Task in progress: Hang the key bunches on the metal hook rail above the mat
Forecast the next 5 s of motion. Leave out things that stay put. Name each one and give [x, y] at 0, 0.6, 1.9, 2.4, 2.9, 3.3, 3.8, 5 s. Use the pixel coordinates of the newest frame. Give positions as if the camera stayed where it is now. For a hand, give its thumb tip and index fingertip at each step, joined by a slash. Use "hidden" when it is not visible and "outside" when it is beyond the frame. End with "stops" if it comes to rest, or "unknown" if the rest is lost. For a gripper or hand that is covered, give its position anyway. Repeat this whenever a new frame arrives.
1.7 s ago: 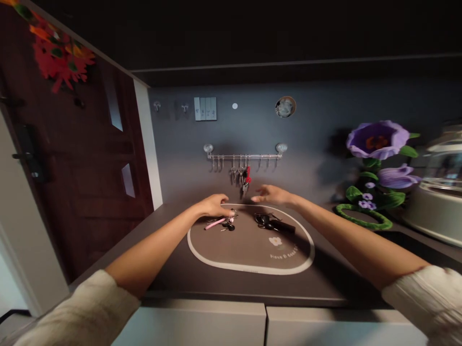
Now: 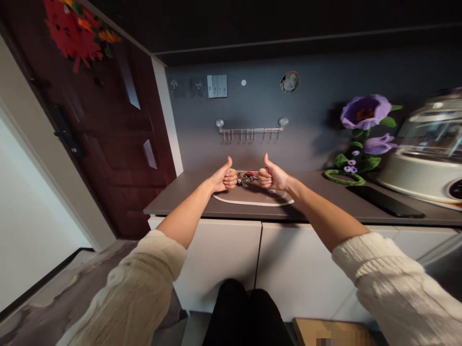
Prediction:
key bunch with pink loop strap: hidden hidden hidden hidden [235, 175] [231, 175] [234, 175] [226, 155]
left hand: [230, 156]/[226, 175] [226, 162]/[224, 181] [238, 176]/[241, 177] [238, 177]/[238, 179] [234, 169]/[236, 171] [233, 163]/[234, 165] [233, 161]/[234, 163] [218, 159]/[221, 163]
right hand: [266, 154]/[268, 175] [273, 161]/[272, 181] [243, 173]/[241, 174] [242, 174]/[240, 175] [241, 173]/[239, 174] [241, 169]/[239, 166] [238, 165]/[239, 167] [233, 145]/[233, 147]

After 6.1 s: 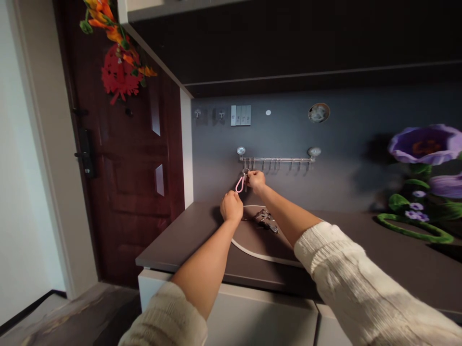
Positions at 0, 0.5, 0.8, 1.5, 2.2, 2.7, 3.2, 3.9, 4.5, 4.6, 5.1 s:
key bunch with brown strap: hidden hidden hidden hidden [259, 213] [260, 210] [266, 206] [264, 214] [260, 211] [259, 211] [256, 192]
left hand: [235, 193]/[237, 196] [236, 193]/[238, 197] [246, 198]/[247, 200] [257, 216]/[257, 217] [251, 205]/[254, 209] [249, 195]/[254, 199] [250, 201]/[253, 206] [261, 201]/[262, 204] [259, 199]/[259, 201] [258, 198]/[258, 201] [244, 197]/[247, 203]
right hand: [246, 171]/[244, 175] [251, 178]/[250, 177] [257, 188]/[257, 187] [271, 211]/[268, 210] [266, 212]/[264, 210] [262, 206]/[262, 208] [269, 193]/[268, 197] [266, 198]/[266, 202] [264, 201]/[265, 202] [264, 200]/[264, 201] [260, 181]/[261, 184]

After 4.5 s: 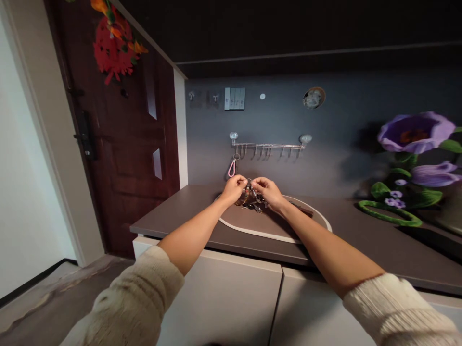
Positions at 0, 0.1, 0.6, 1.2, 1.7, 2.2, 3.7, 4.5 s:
key bunch with brown strap: [245, 192] [245, 192] [245, 175] [241, 161] [242, 163] stops
left hand: [247, 181]/[247, 183] [246, 181]/[246, 184] [234, 180]/[236, 186] [233, 182]/[235, 188] [233, 182]/[235, 188] [234, 183]/[236, 189] [247, 206]/[250, 205] [247, 194]/[247, 196]
right hand: [251, 183]/[252, 185] [250, 182]/[251, 184] [249, 165]/[251, 168] [246, 150]/[243, 155] [245, 154]/[243, 158] [244, 156]/[242, 158] [256, 197]/[255, 198] [253, 194]/[251, 195]

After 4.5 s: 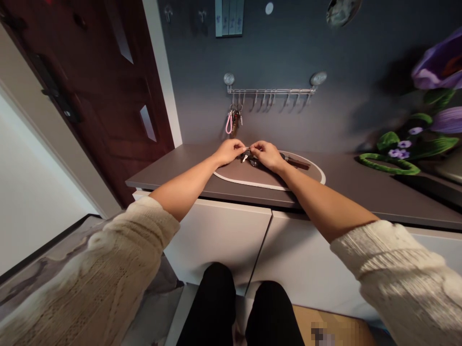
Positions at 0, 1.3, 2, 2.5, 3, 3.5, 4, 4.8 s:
small black-headed key bunch: [245, 156] [248, 150] [251, 150] [255, 130] [250, 110] [246, 109] [246, 114] [244, 113]
right hand: [252, 150]/[249, 150] [248, 144]/[251, 147] [252, 142]/[255, 145] [254, 124]/[258, 128] [253, 104]/[252, 107] [249, 101]/[247, 104] [250, 107]/[249, 109] [260, 122]/[258, 122]

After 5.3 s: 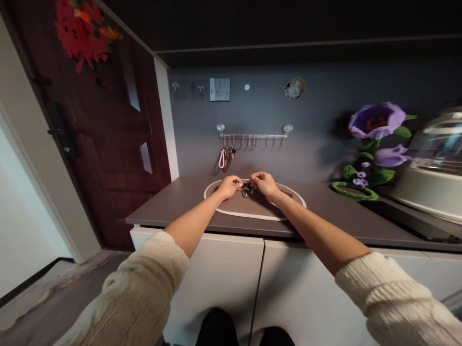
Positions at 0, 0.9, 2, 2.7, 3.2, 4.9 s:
small silver key bunch: [245, 194] [245, 190] [243, 187] [247, 186] [247, 166] hidden
left hand: [242, 185]/[243, 185] [245, 192]/[247, 194] [244, 180]/[245, 180] [239, 182]/[241, 186] stops
right hand: [252, 177]/[251, 178] [250, 186]/[251, 188] [243, 182]/[246, 185] [248, 179]/[250, 182] [246, 161]/[250, 165] unknown

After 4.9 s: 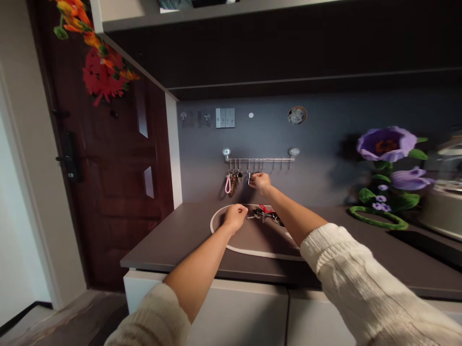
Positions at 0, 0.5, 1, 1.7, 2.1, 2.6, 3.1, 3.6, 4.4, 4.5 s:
silver key bunch on ring: [257, 213] [257, 213] [257, 213] [256, 215] [257, 214] [258, 212] [262, 211] [264, 198] [254, 175] [254, 175]
left hand: [246, 209]/[249, 212] [247, 211]/[249, 213] [253, 210]/[258, 209] [254, 210]/[256, 210] [256, 204]/[259, 204] [258, 202]/[258, 201] [263, 201]/[260, 200] [255, 196]/[256, 201] [254, 206]/[256, 209] [254, 206]/[257, 209]

